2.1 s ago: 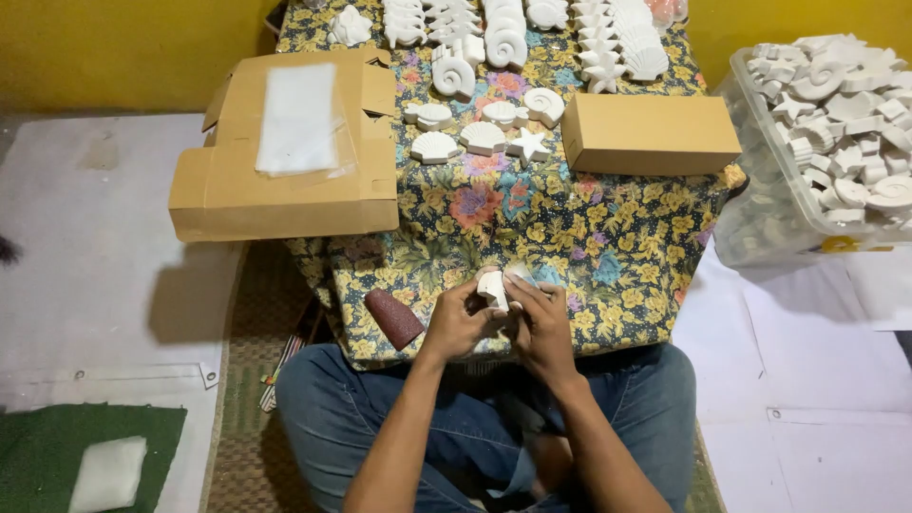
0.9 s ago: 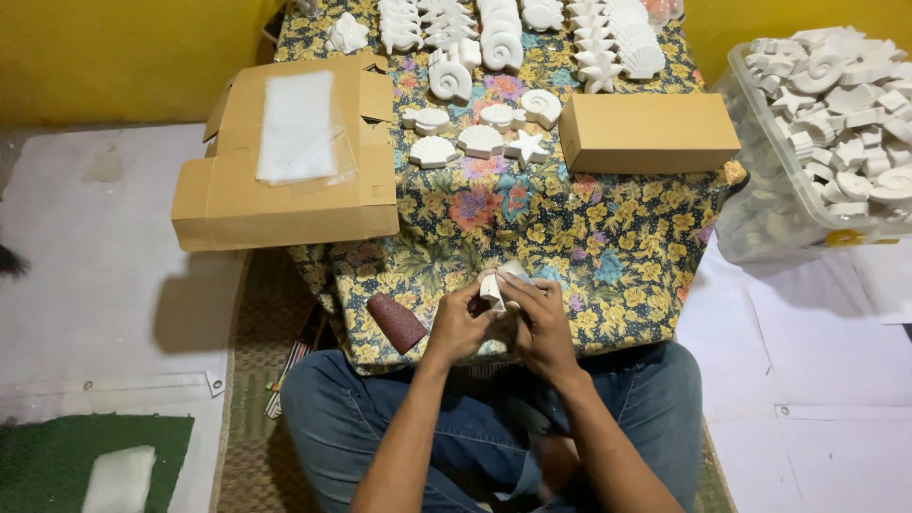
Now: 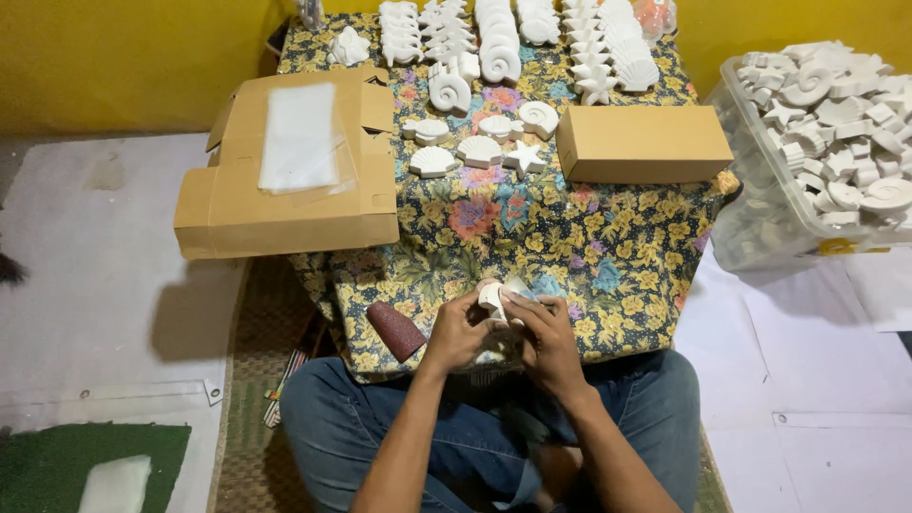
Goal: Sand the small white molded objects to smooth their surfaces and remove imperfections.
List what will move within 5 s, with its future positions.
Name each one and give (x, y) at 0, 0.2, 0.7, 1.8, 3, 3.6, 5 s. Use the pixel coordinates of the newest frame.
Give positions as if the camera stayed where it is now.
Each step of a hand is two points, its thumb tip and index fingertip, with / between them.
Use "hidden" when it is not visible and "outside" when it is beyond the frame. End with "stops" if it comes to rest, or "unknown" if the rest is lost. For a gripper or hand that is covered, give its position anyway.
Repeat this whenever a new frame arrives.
right hand: (515, 320)/(504, 303) (504, 308)/(492, 290) (503, 306)/(493, 287) (507, 311)/(494, 294) (506, 314)/(492, 298) (504, 317)/(492, 301) (519, 336)/(504, 320)

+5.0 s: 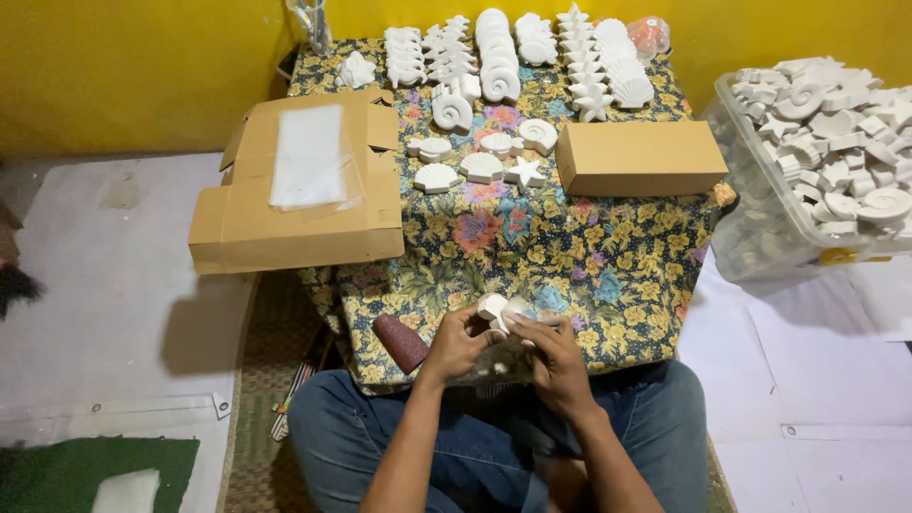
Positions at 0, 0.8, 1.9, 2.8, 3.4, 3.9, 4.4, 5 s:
left hand: (508, 335)/(501, 306) (517, 338)/(512, 308) (512, 336)/(510, 312) (512, 341)/(508, 313) (514, 339)/(511, 313) (505, 346)/(515, 328) (510, 338)/(506, 310) (516, 338)/(512, 316)
right hand: (523, 342)/(508, 326) (515, 320)/(505, 303) (519, 325)/(507, 314) (517, 337)/(503, 321) (520, 340)/(503, 326) (513, 335)/(494, 320) (509, 331)/(493, 315) (515, 340)/(498, 327)

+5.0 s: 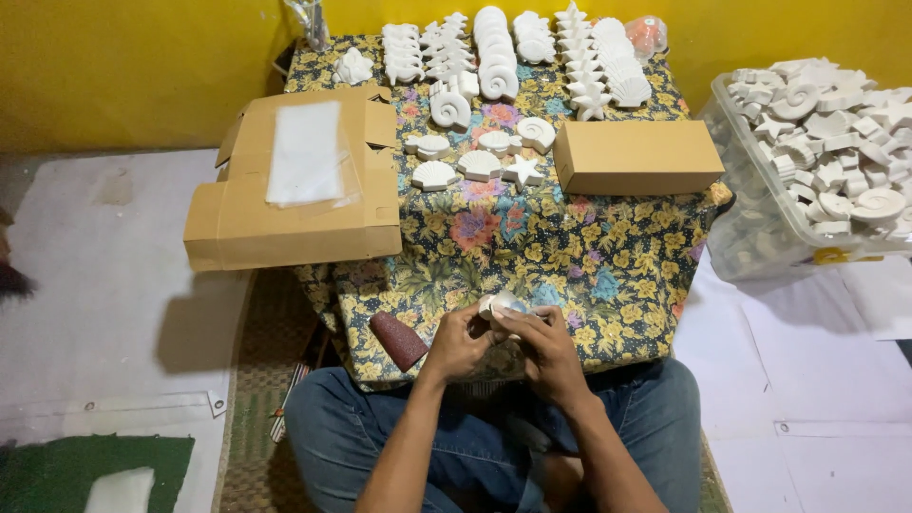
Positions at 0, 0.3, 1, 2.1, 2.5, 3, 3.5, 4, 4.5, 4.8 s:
worn gray sandpaper piece: (510, 304) (514, 292) (549, 296) (548, 306) (558, 299) (553, 311) (556, 305) (536, 300) (517, 308) (510, 308)
left hand: (513, 332)/(509, 311) (513, 335)/(506, 311) (507, 331)/(497, 284) (507, 336)/(502, 296) (505, 336)/(492, 292) (501, 335)/(488, 289) (502, 334)/(486, 286) (505, 331)/(486, 289) stops
right hand: (512, 334)/(496, 321) (512, 319)/(501, 305) (524, 321)/(528, 285) (517, 360)/(508, 333) (549, 300)/(551, 306) (535, 314)/(546, 288) (547, 323)/(566, 283) (546, 313)/(535, 288) (514, 317)/(509, 301) (506, 316)/(500, 306)

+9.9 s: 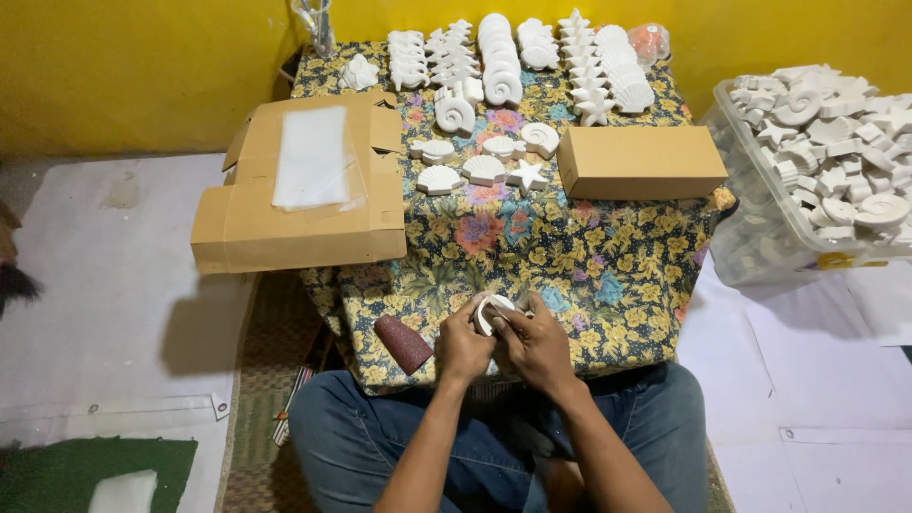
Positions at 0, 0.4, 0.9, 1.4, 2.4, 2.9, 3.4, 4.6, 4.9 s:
worn gray sandpaper piece: (507, 312) (518, 306) (522, 324) (505, 324) (514, 308) (516, 316) (512, 319) (502, 330) (508, 321)
right hand: (498, 321)/(491, 315) (513, 311)/(506, 306) (516, 332)/(508, 330) (502, 338)/(493, 332) (505, 320)/(497, 318) (517, 333)/(501, 322) (510, 336)/(495, 326) (504, 340)/(492, 335) (500, 335)/(490, 326)

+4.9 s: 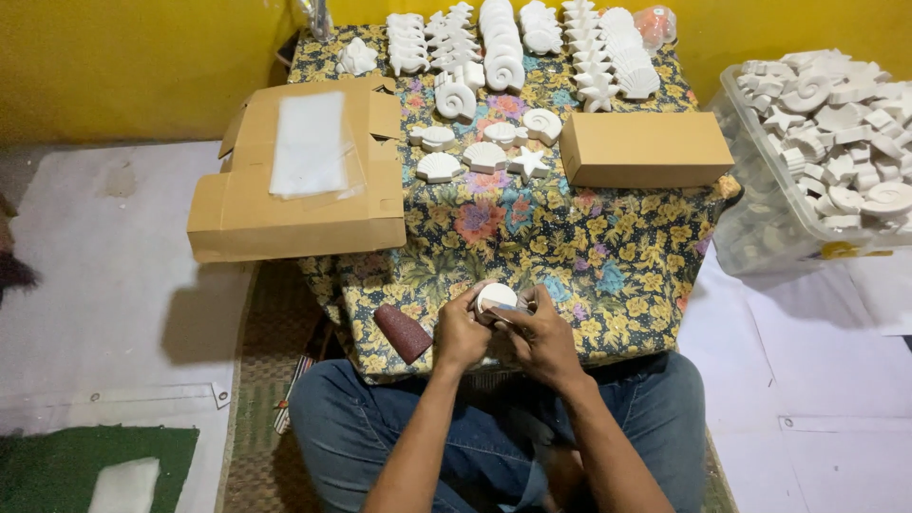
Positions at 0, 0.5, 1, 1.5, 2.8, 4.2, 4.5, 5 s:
worn gray sandpaper piece: (509, 309) (519, 316) (532, 300) (529, 305) (536, 309) (541, 319) (536, 313) (526, 313)
left hand: (500, 312)/(492, 283) (501, 316)/(492, 285) (517, 326)/(501, 298) (514, 313)/(507, 305) (485, 310)/(491, 299) (515, 319)/(492, 282) (511, 324)/(495, 285) (512, 328)/(501, 285)
right hand: (500, 323)/(490, 314) (515, 327)/(503, 321) (533, 303)/(522, 299) (525, 309)/(514, 303) (534, 312)/(521, 298) (527, 326)/(532, 298) (528, 314)/(526, 316) (520, 318)/(520, 320)

